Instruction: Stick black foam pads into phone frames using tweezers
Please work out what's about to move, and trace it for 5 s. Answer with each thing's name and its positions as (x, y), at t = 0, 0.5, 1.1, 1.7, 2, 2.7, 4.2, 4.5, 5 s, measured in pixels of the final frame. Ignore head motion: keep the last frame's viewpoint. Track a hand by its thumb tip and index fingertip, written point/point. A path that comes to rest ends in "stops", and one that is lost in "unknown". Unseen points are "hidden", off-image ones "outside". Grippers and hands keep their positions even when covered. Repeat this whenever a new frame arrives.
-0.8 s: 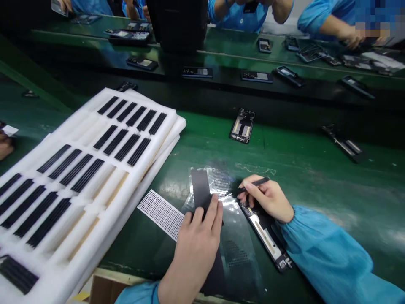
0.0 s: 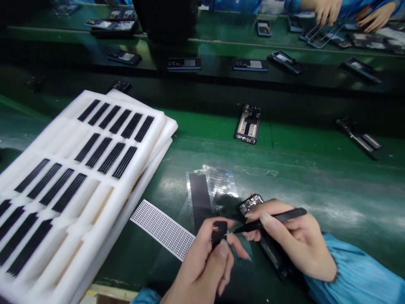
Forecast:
black tweezers: (269, 220) (276, 249) (286, 261) (200, 220) (210, 237) (219, 243) (285, 199) (270, 199) (270, 201)
stack of small black plastic parts: (219, 233) (226, 252) (229, 268) (144, 263) (153, 263) (173, 263) (194, 271) (241, 241) (242, 228)
left hand: (224, 237)/(229, 223) (241, 263)/(247, 248) (233, 269)/(244, 243) (136, 281)/(157, 250) (172, 283)/(186, 257) (176, 274)/(191, 249) (175, 273)/(196, 246) (218, 246)/(236, 222) (218, 235)/(238, 212)
right hand: (261, 211)/(247, 212) (267, 244)/(246, 242) (267, 256)/(250, 253) (194, 219)/(195, 218) (204, 233)/(201, 235) (213, 242)/(206, 243) (270, 202)/(261, 203) (265, 197)/(255, 197) (264, 199)/(252, 202)

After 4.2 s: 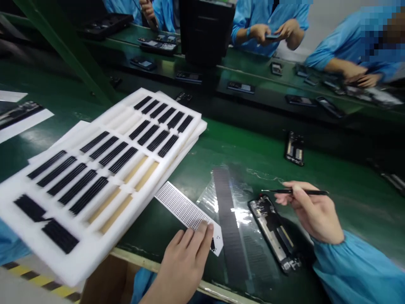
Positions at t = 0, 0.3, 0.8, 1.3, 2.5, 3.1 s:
black tweezers: (296, 192) (280, 196) (280, 198) (284, 202) (298, 191) (296, 192)
stack of small black plastic parts: (212, 244) (254, 227) (253, 220) hidden hidden hidden
black phone frame: (275, 234) (275, 234) (275, 234) (275, 234) (275, 225) (277, 226)
left hand: (195, 244)/(214, 225) (233, 229)/(250, 211) (232, 222)/(250, 206) (233, 221)/(250, 206) (296, 262)/(300, 246) (296, 263)/(308, 250)
right hand: (284, 192)/(274, 196) (278, 192)/(266, 194) (276, 195)/(264, 198) (276, 202)/(269, 202) (292, 196)/(289, 197) (291, 198)/(289, 198)

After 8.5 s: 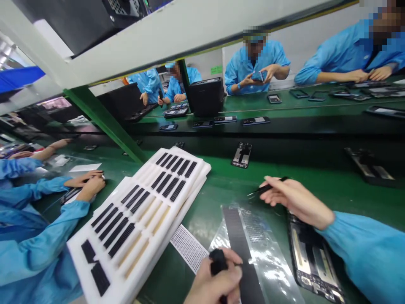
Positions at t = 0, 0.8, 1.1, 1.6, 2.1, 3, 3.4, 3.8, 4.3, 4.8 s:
black tweezers: (268, 187) (257, 208) (250, 222) (251, 225) (274, 191) (292, 187) (301, 217) (307, 228) (285, 205) (241, 265)
stack of small black plastic parts: (218, 266) (208, 235) (212, 251) (212, 249) (249, 225) (243, 207) (254, 229) (258, 240) (202, 256) outside
left hand: (241, 264)/(242, 262) (203, 220)/(219, 219) (197, 231)/(220, 229) (212, 234)/(221, 227) (234, 230)/(247, 210) (253, 210)/(253, 202) (264, 232)/(267, 220) (269, 243)/(272, 231) (212, 261)/(206, 233) outside/(225, 290)

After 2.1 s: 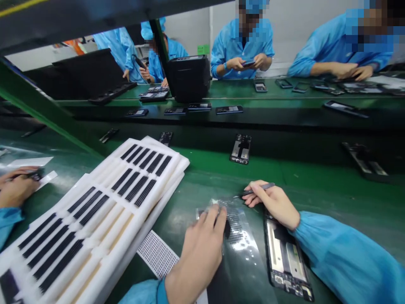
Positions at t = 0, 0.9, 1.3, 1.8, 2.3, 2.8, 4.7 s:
black tweezers: (254, 190) (274, 190) (285, 235) (291, 252) (267, 217) (215, 278) (293, 208)
stack of small black plastic parts: (226, 228) (220, 212) (229, 247) (233, 263) (167, 280) outside hidden
black phone frame: (286, 253) (286, 253) (286, 253) (286, 253) (286, 253) (286, 253) (291, 245)
left hand: (210, 235)/(225, 210) (230, 216)/(232, 205) (240, 252)/(245, 233) (245, 269)/(250, 248) (178, 286)/(175, 247) outside/(197, 301) (288, 285)/(294, 281)
right hand: (250, 184)/(246, 193) (267, 184)/(254, 194) (274, 224)/(258, 235) (278, 243)/(257, 248) (254, 218)/(243, 225) (209, 276)/(206, 288) (299, 211)/(283, 209)

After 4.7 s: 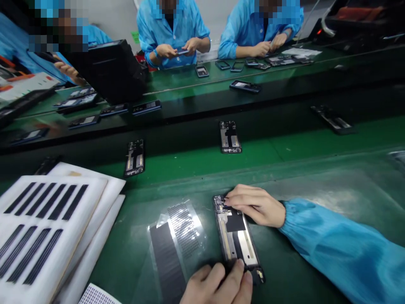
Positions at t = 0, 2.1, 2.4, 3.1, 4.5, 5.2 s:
black tweezers: (233, 199) hidden (204, 220) (140, 225) (126, 267) (137, 250)
stack of small black plastic parts: hidden hidden outside (131, 275) outside (91, 301)

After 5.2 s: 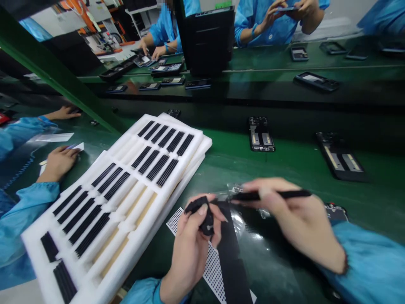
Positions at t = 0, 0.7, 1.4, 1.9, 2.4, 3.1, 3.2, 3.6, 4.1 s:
black tweezers: (266, 196) (268, 171) (268, 172) (274, 173) (296, 202) (294, 183) (293, 181) (231, 243) (260, 268)
stack of small black plastic parts: (202, 215) hidden hidden (227, 194) (244, 217) (215, 216) (188, 238) hidden hidden
left hand: (206, 204)/(211, 198) (218, 205)/(236, 185) (221, 201)/(236, 184) (232, 197)/(235, 186) (252, 221)/(267, 223) (220, 222)/(226, 206) (195, 244)/(192, 214) outside/(210, 273) outside/(218, 283)
right hand: (259, 182)/(247, 185) (262, 167)/(254, 176) (264, 167)/(255, 176) (274, 165)/(259, 173) (291, 193)/(274, 204) unknown

